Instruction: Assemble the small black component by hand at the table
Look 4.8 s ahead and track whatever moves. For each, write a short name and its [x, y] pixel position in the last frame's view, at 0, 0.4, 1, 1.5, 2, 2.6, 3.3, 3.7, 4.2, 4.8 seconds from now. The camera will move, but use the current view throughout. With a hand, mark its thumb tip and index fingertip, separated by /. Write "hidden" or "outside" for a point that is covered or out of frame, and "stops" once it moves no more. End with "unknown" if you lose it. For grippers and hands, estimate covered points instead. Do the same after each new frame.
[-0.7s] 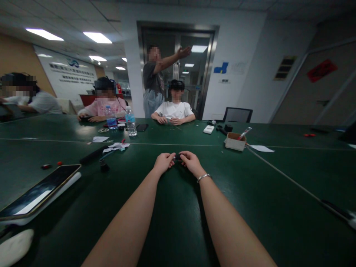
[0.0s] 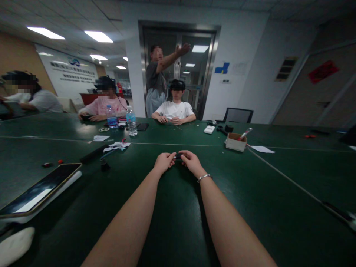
left hand: [176, 153]/[175, 160] [175, 153]/[175, 157] [175, 154]/[174, 153] [175, 155]/[175, 155] [175, 155]/[175, 154] [174, 154]/[174, 155] [176, 155]/[175, 154] [175, 154]/[175, 154] [178, 156]/[177, 156] [175, 152]/[175, 158]

